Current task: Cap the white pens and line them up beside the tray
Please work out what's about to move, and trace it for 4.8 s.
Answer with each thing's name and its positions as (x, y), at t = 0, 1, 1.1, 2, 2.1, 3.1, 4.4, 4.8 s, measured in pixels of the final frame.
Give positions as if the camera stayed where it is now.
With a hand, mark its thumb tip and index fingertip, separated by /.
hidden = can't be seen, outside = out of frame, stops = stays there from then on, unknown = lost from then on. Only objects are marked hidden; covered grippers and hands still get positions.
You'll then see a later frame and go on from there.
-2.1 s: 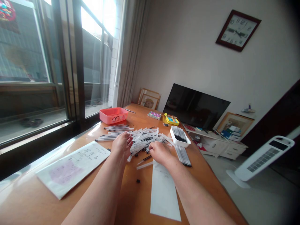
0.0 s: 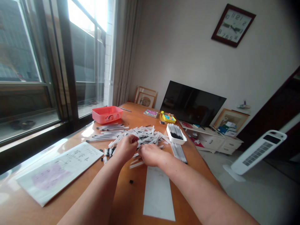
white pen barrel: (137, 165) (137, 165) (137, 165) hidden hidden (166, 156) (151, 149) (151, 148)
thin pen refill: (136, 161) (136, 158) (136, 157) (174, 153) (175, 153) (188, 144) hidden hidden
small black pen cap: (131, 182) (131, 182) (131, 182) (131, 182) (131, 182) (131, 182) (131, 182) (150, 166)
left hand: (137, 145)/(139, 141) (135, 140)/(137, 137) (135, 139)/(136, 136) (139, 160)/(142, 161) (139, 158)/(142, 159) (164, 162)/(156, 167) (155, 147)/(152, 152) (156, 148)/(152, 153)
right hand: (144, 158)/(141, 157) (145, 158)/(143, 160) (145, 157)/(142, 158) (174, 151)/(174, 147) (175, 152)/(175, 148) (188, 145)/(187, 145) (144, 182)/(136, 176) (141, 183)/(138, 184)

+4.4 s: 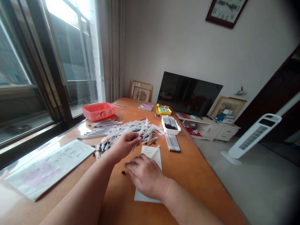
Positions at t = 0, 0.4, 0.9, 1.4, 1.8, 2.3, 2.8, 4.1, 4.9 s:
white pen barrel: (137, 141) (138, 140) (149, 142) (154, 145) (153, 145) (153, 146) (156, 150) (156, 149) (155, 147)
small black pen cap: (123, 173) (140, 157) (160, 138) hidden hidden hidden hidden hidden hidden
left hand: (143, 139)/(141, 143) (144, 140)/(141, 145) (151, 148)/(149, 152) (152, 153)/(148, 157) (153, 153)/(149, 157) (154, 154)/(150, 158) (155, 157)/(150, 161) (156, 153)/(151, 159) (155, 152)/(150, 154)
right hand: (133, 173)/(125, 168) (132, 174)/(129, 174) (163, 139)/(162, 137) (162, 141)/(159, 139) (161, 142)/(159, 140) (160, 143)/(158, 142) (161, 143)/(165, 153) (161, 140)/(165, 150) (161, 140)/(161, 147)

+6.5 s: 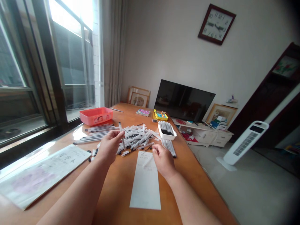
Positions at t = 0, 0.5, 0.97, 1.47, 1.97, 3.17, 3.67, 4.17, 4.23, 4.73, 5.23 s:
white pen barrel: (122, 136) (118, 138) (118, 140) (118, 140) hidden (135, 142) (135, 140) (129, 138) (132, 140) (141, 141) (140, 142)
left hand: (127, 132)/(123, 136) (119, 130)/(117, 134) stops
right hand: (156, 150)/(152, 149) (145, 145)/(145, 146) (143, 146)/(142, 145) (141, 148)/(139, 147) (142, 146)/(145, 147) (145, 145)/(147, 148) (145, 144)/(148, 147) (149, 143)/(149, 143) (152, 141)/(150, 142) (173, 138)/(171, 138) (186, 149)/(185, 149)

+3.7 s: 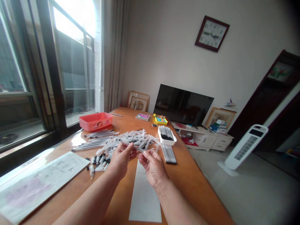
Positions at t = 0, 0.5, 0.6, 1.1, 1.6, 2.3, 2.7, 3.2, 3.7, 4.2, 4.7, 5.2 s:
white pen barrel: (135, 148) (129, 145) (132, 147) (141, 148) (140, 149) (138, 149) (138, 150) (130, 150) hidden hidden hidden hidden
translucent white pen barrel: (151, 172) (151, 172) (151, 172) (151, 172) (151, 172) (151, 172) (151, 172) (151, 172) (153, 170) (156, 166) (156, 157) (157, 154)
left hand: (136, 143)/(130, 147) (137, 144)/(136, 141) (139, 146)/(139, 143) (143, 153)/(144, 142) (141, 152)/(142, 147) (140, 152)/(141, 149) (140, 152)/(141, 149) (134, 149)/(135, 146) (134, 147)/(133, 143) (128, 141)/(126, 138) (127, 143)/(126, 141) (126, 153)/(128, 151)
right hand: (145, 151)/(148, 154) (149, 150)/(149, 150) (152, 149)/(150, 149) (173, 145)/(172, 145) (186, 156)/(185, 156) (179, 161)/(178, 158) (179, 160)/(177, 158) (173, 156)/(171, 155) (160, 174)/(155, 168) (157, 174)/(157, 172) (157, 159)/(155, 155) (158, 158)/(156, 155)

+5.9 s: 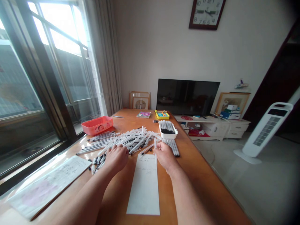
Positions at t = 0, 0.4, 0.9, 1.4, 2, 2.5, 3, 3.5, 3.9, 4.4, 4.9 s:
translucent white pen barrel: (156, 151) (154, 149) (152, 149) (155, 147) (146, 147) (140, 144) (139, 145) (138, 150) (134, 154) (136, 149) (148, 146)
thin pen refill with dark ink: hidden (128, 147) (131, 148) (136, 152) (126, 143) (121, 140) (122, 140) (117, 139) (124, 139) hidden hidden
left hand: (126, 154)/(127, 156) (130, 149)/(132, 147) (132, 148)/(131, 147) (138, 152)/(136, 153) (128, 144)/(123, 142) (124, 141)/(119, 142) (126, 142)/(121, 143) (125, 142)/(120, 143) (129, 144)/(127, 143) (134, 144)/(134, 138) (142, 151)/(144, 151)
right hand: (155, 151)/(154, 149) (154, 151)/(153, 149) (153, 149)/(153, 147) (158, 143)/(159, 143) (149, 146)/(154, 147) (146, 146)/(149, 146) (144, 146)/(147, 148) (140, 150)/(143, 153) (135, 155)/(136, 158) (138, 152)/(137, 152) (147, 146)/(148, 147)

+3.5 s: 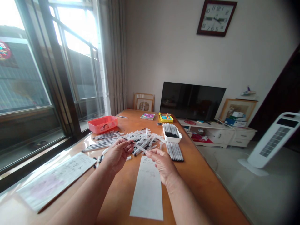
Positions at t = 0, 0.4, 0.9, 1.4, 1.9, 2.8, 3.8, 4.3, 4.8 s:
translucent white pen barrel: (145, 151) (142, 155) (144, 150) (155, 148) (146, 144) (137, 144) (149, 152) stops
thin pen refill with dark ink: (124, 139) (131, 139) hidden hidden hidden hidden hidden hidden hidden
left hand: (132, 142)/(127, 143) (136, 144)/(134, 143) (141, 145)/(140, 139) (148, 152)/(149, 152) (149, 155)/(147, 150) (138, 152)/(139, 152) (144, 162)/(145, 163) stops
right hand: (147, 152)/(149, 154) (141, 156)/(142, 159) (144, 153)/(143, 154) (154, 148)/(153, 149) (154, 147)/(152, 146) (159, 155)/(155, 154) (159, 146)/(159, 144) (157, 146)/(156, 144) (157, 147)/(156, 146)

